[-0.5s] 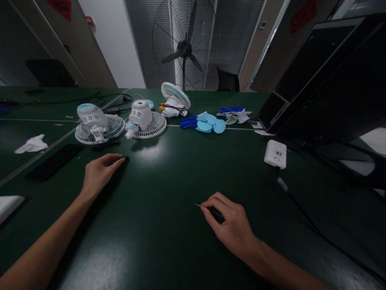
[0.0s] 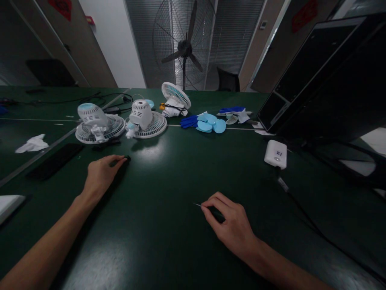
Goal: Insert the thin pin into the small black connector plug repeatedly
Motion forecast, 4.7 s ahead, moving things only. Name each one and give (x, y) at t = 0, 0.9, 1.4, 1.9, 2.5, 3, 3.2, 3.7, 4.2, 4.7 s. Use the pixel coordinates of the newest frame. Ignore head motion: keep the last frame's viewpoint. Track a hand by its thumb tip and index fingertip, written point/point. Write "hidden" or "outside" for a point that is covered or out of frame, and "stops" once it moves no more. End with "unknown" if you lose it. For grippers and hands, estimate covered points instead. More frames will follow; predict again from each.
small black connector plug: (128, 159) (128, 158) (129, 158) (129, 158) (129, 157) (131, 159) (159, 173) (192, 212) (189, 209) (192, 212)
left hand: (125, 161)/(124, 158) (126, 161)/(125, 159) (127, 161)/(126, 158) (127, 161)/(127, 157) (127, 161)/(126, 157) (131, 162)/(130, 158) (156, 178)/(158, 174) (188, 218)/(193, 214) (187, 213)/(189, 209) (189, 218)/(192, 212)
right hand: (207, 208)/(202, 210) (207, 207)/(202, 210) (207, 207)/(202, 211) (207, 208)/(201, 210) (206, 208)/(201, 210) (206, 208)/(201, 210) (206, 208)/(201, 210) (205, 210)/(201, 213) (204, 213)/(200, 215) (201, 215)/(197, 216)

